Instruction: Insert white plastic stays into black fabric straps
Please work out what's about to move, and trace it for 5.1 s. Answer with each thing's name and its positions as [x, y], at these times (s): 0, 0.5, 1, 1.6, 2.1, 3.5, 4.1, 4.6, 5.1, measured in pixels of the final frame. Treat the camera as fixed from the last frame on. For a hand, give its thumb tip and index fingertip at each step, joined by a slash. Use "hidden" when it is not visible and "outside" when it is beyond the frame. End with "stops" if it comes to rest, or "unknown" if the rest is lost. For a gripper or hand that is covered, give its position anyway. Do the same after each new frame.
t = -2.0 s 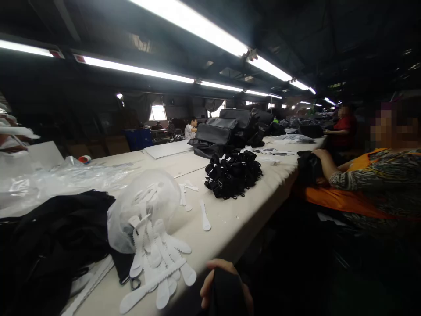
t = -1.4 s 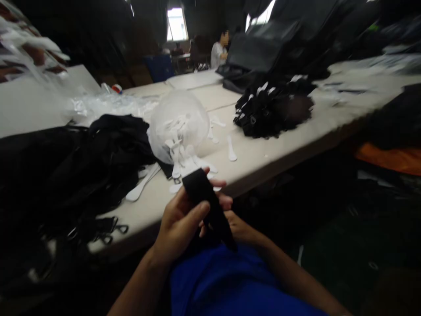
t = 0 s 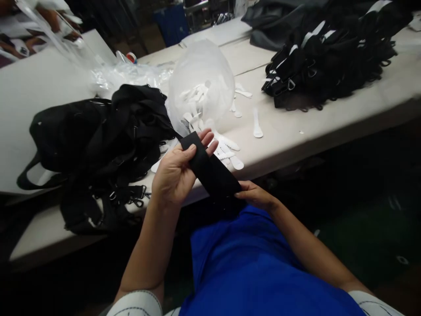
black fabric strap: [212, 172] [216, 174] [220, 176] [251, 212] [252, 184] hidden [246, 224] [233, 218] [222, 213]
white plastic stay: hidden hidden hidden hidden hidden hidden [218, 134] [227, 120] [243, 137]
left hand: [200, 146]/[206, 133] [215, 154]/[226, 131] [210, 145]/[206, 134] [204, 170]/[204, 170] [241, 190]/[248, 185] [236, 261]/[254, 252] [241, 243]/[247, 236] unknown
right hand: [236, 194]/[227, 185] [233, 178]/[227, 175] [241, 190]/[228, 196] [264, 250]/[265, 233] [258, 180]/[257, 178] [231, 191]/[240, 194] [219, 134]/[224, 137] [229, 125]/[229, 126] [237, 135]/[244, 140]

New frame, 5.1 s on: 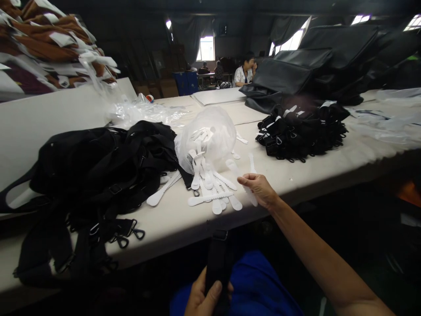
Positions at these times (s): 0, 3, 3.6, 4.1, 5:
black fabric strap: [218, 266] [230, 299] [235, 299] [231, 298] [239, 274]
white plastic stay: [242, 182] [235, 274] [240, 281] [237, 281] [237, 268]
left hand: [221, 279]/[228, 275] [234, 271]/[232, 273] [232, 272]/[237, 274] [230, 267]/[231, 266] [235, 270]/[236, 275]

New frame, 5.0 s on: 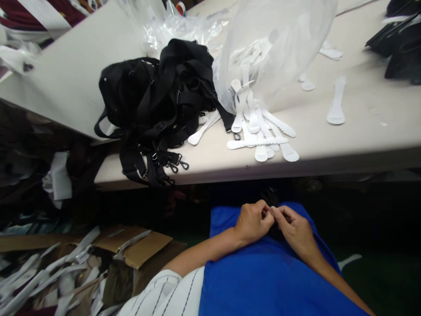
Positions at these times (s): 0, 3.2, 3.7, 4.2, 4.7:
black fabric strap: hidden hidden [296, 197] [301, 191] [279, 200]
right hand: [273, 210]/[273, 219] [304, 146]/[295, 128] [332, 225]/[308, 209] [307, 234]/[319, 181] [284, 199]/[268, 203]

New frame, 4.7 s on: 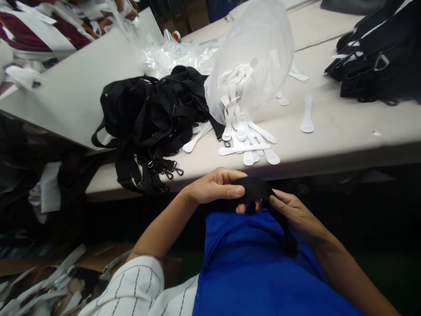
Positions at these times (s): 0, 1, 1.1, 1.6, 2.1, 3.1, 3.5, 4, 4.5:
black fabric strap: [262, 195] [239, 183] [231, 183] [228, 173] [229, 188] [284, 200] [284, 196] [288, 194] [252, 204]
left hand: [247, 192]/[255, 201] [222, 160]/[220, 152] [214, 159]/[208, 156] [195, 137]/[198, 150] [213, 185]/[226, 181] [270, 208]/[278, 198] [273, 217]/[272, 202] [280, 210]/[280, 207] [250, 218]/[251, 217]
right hand: [267, 196]/[256, 201] [244, 217]/[236, 227] [247, 209]/[239, 220] [256, 208]/[247, 195] [250, 200]/[256, 199] [292, 197]/[292, 185] [291, 178]/[291, 172] [302, 171]/[297, 168] [286, 156]/[289, 160]

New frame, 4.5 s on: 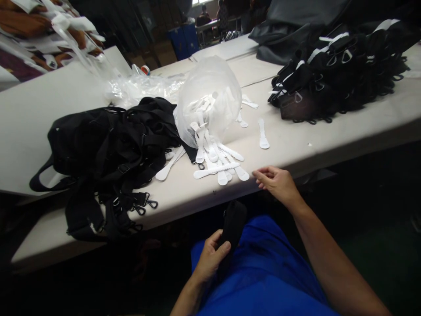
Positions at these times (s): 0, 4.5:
black fabric strap: [232, 226] [254, 231]
left hand: [232, 243]/[234, 241] [262, 216]/[260, 217]
right hand: [253, 173]/[257, 176] [254, 220]/[255, 222]

